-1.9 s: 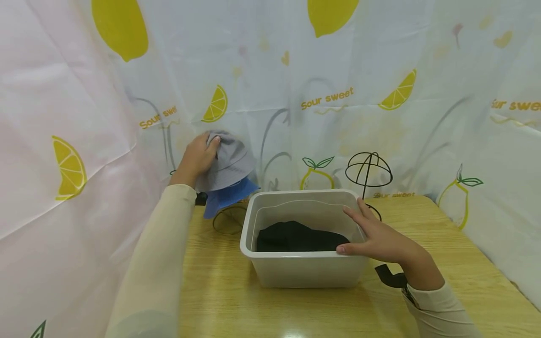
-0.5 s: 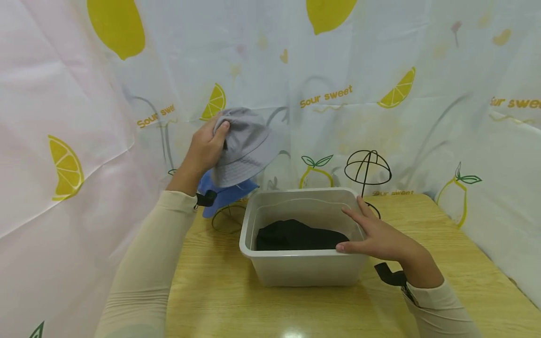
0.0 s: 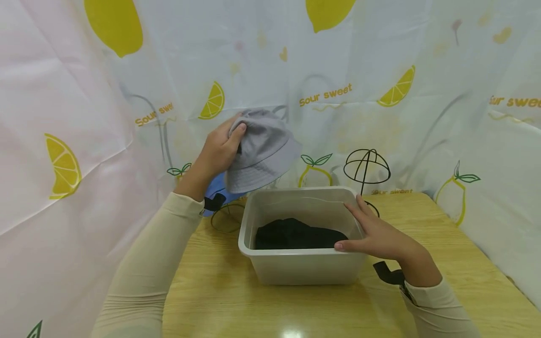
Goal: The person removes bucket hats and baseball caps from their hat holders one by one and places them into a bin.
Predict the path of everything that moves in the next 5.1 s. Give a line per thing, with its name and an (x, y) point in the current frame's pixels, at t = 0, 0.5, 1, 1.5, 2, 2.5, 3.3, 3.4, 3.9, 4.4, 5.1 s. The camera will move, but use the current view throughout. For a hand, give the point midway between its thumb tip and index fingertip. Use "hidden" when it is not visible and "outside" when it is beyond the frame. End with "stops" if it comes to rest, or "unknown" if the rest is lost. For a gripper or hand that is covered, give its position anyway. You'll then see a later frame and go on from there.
gray bucket hat: (261, 151) (278, 163) (290, 178) (297, 187) (299, 202) (297, 215) (298, 218) (298, 218) (298, 218) (298, 217) (299, 224)
left hand: (238, 118) (257, 129) (273, 143) (280, 150) (289, 164) (293, 177) (296, 183) (296, 182) (297, 188) (297, 190) (300, 207)

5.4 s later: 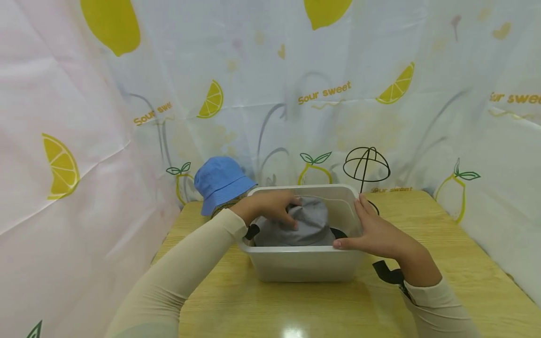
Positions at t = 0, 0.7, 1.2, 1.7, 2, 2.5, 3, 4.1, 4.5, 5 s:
left hand: (297, 217) (302, 232) (301, 236) (303, 233) (309, 226) (305, 214) (282, 188) (235, 159) (227, 157) (225, 161)

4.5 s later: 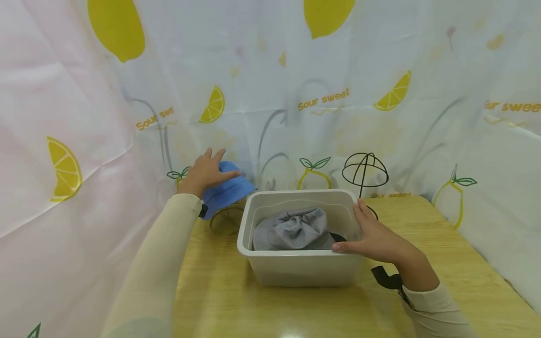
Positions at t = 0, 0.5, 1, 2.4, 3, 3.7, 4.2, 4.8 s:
blue bucket hat: (227, 188) (229, 187) (231, 187) (232, 182) (230, 176) (224, 164) (223, 154) (229, 146)
left hand: (227, 161) (225, 164) (225, 167) (221, 163) (215, 163) (207, 146) (205, 138) (213, 122)

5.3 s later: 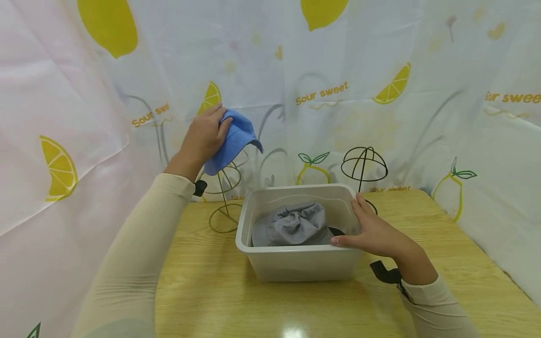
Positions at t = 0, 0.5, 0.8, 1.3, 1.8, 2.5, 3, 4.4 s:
blue bucket hat: (234, 139) (251, 140) (266, 146) (284, 161) (301, 176) (309, 198) (311, 210) (313, 219)
left hand: (223, 112) (240, 114) (253, 119) (274, 132) (295, 149) (306, 171) (311, 192) (315, 214)

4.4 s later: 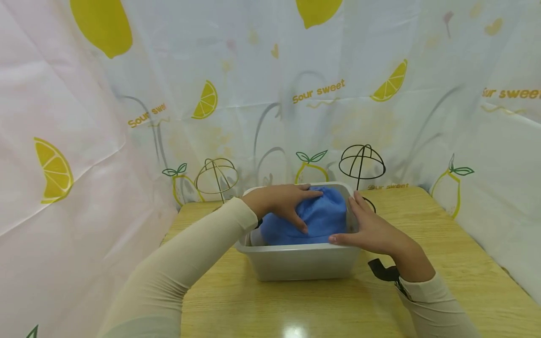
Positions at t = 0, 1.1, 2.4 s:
blue bucket hat: (311, 218) (316, 224) (326, 225)
left hand: (312, 213) (314, 224) (322, 241)

